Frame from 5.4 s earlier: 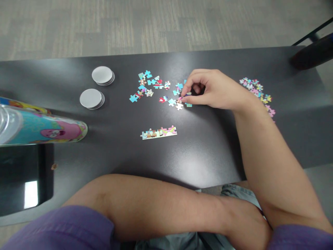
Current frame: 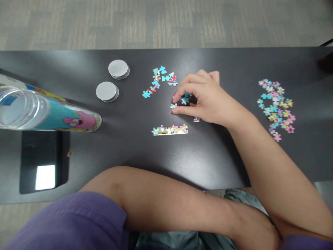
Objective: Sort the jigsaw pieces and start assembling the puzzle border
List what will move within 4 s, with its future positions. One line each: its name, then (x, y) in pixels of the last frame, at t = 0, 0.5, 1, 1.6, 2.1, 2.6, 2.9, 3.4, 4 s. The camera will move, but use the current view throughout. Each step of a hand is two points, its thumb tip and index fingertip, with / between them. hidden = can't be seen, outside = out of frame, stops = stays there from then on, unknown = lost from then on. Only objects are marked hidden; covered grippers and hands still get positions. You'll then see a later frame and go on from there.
pale blue and white edge puzzle piece: (174, 107) (178, 110) (190, 126) stops
pink patterned corner puzzle piece: (196, 119) (196, 119) hidden hidden (196, 118) (196, 117) (196, 119) (198, 126) (196, 128)
left hand: (276, 240)/(249, 215) (268, 241)/(255, 236) outside outside outside unknown
right hand: (169, 109)/(173, 107) (176, 111)/(181, 109) (191, 126)/(189, 126) (189, 130)/(192, 129) (193, 117)/(197, 115) (196, 119)/(198, 116) (197, 121)/(198, 117) (198, 128)/(201, 125) (194, 126)/(199, 123)

